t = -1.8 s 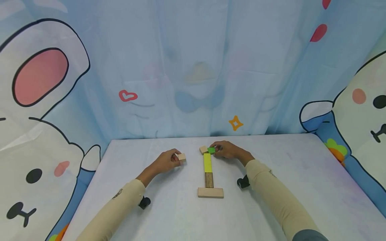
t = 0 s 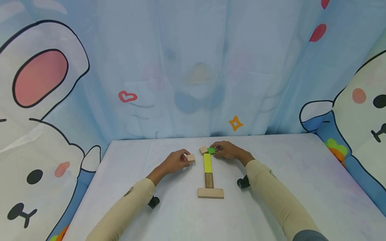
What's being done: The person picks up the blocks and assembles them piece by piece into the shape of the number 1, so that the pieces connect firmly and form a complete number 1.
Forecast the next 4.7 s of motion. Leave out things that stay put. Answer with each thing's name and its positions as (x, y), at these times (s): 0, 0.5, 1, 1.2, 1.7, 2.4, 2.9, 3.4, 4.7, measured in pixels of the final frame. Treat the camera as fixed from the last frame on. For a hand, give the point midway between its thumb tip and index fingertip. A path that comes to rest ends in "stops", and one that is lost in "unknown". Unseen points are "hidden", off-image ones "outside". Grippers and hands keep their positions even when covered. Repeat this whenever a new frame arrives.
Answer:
small plain wooden cube: (191, 159) (191, 157) (192, 157) (193, 155) (194, 155) (193, 153) (194, 153) stops
left hand: (201, 158) (201, 157) (203, 156) (203, 155) (204, 154) stops

